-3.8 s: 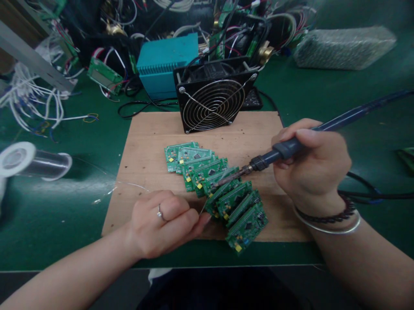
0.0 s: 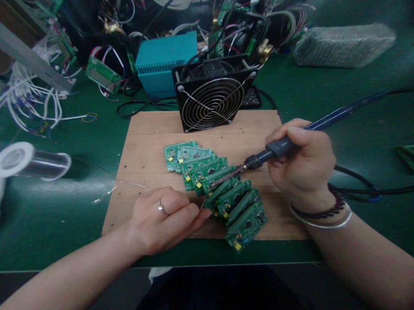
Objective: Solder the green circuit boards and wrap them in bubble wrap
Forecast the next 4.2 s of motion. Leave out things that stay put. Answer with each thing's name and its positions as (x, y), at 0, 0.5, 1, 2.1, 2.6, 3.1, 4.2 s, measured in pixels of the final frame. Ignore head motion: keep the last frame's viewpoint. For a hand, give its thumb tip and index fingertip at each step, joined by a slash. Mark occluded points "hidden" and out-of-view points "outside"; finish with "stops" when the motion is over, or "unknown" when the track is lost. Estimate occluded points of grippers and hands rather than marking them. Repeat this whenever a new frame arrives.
blue soldering iron: (278, 148) (278, 149) (282, 148) (275, 149) (307, 141) hidden (254, 178)
strand of solder wire: (200, 209) (200, 209) (200, 209) (200, 209) (187, 201) (169, 190) (177, 218)
green circuit board: (233, 198) (233, 198) (233, 198) (233, 198) (233, 198) (233, 198) (234, 216)
right hand: (288, 132)/(282, 142) (289, 132)/(282, 143) (290, 131)/(286, 141) (285, 131)/(279, 144) (330, 120)/(316, 133) unknown

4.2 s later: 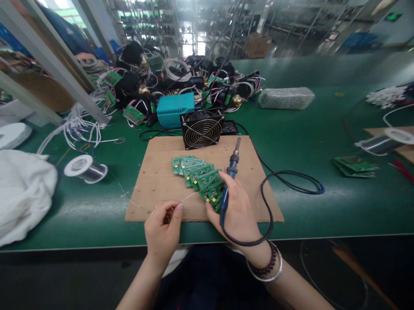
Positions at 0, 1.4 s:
blue soldering iron: (230, 175) (258, 186)
strand of solder wire: (181, 203) (193, 208)
green circuit board: (219, 199) (223, 190)
left hand: (178, 205)/(179, 208) (191, 210)/(198, 204)
right hand: (213, 202)/(220, 174) (234, 212)/(239, 198)

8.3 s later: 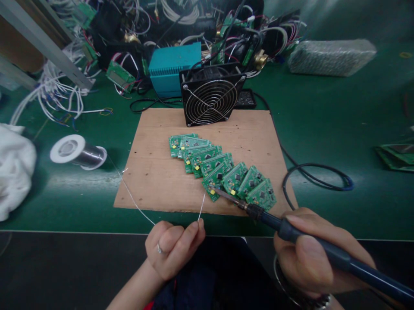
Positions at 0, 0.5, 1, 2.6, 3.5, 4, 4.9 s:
blue soldering iron: hidden (295, 235) (330, 241) (328, 238) (320, 234) (329, 237) (323, 237)
strand of solder wire: (199, 219) (199, 221) (213, 217) (213, 215) (217, 212) stops
left hand: (191, 220)/(195, 227) (190, 224)/(194, 231) (206, 219)/(209, 224) (207, 214)/(210, 219) (214, 206)/(215, 215) (212, 211)/(212, 221) (216, 205)/(217, 216)

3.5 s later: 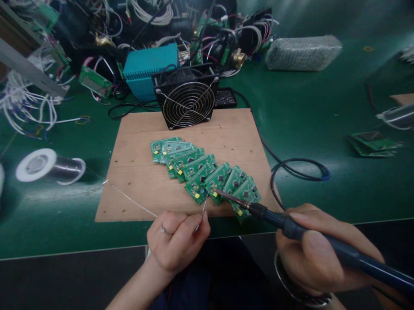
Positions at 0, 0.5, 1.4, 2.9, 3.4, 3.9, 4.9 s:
blue soldering iron: (295, 230) (302, 232) (298, 233) (321, 231) (261, 174) (263, 173) (284, 222)
strand of solder wire: (201, 217) (202, 217) (202, 216) (203, 214) (202, 217) (199, 219) (229, 233)
green circuit board: (246, 196) (246, 196) (246, 196) (246, 196) (245, 194) (254, 190) (257, 183)
left hand: (199, 211)/(199, 220) (197, 216)/(197, 227) (200, 210)/(201, 221) (197, 215)/(199, 224) (196, 216)/(197, 227) (198, 216)/(196, 226) (215, 232)/(220, 233)
right hand: (298, 228)/(293, 221) (309, 230)/(307, 218) (302, 229)/(298, 221) (342, 242)/(330, 214) (235, 198)/(246, 165) (255, 203)/(249, 170) (272, 234)/(279, 233)

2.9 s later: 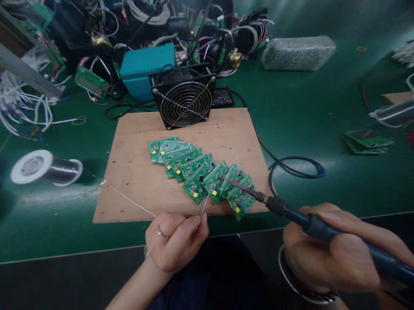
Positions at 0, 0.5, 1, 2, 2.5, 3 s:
blue soldering iron: (317, 227) (259, 173) (260, 172) (282, 219) (290, 235) (298, 249)
strand of solder wire: (202, 214) (201, 216) (198, 218) (228, 231) (219, 231) (221, 228)
green circuit board: (243, 196) (245, 194) (253, 190) (255, 182) stops
left hand: (196, 214)/(198, 224) (195, 216)/(196, 226) (197, 215)/(195, 226) (214, 231)/(219, 232) (213, 231)/(209, 243) (214, 224)/(216, 240)
right hand: (337, 237)/(325, 211) (233, 197)/(244, 164) (253, 201)/(247, 169) (270, 232)/(276, 230) unknown

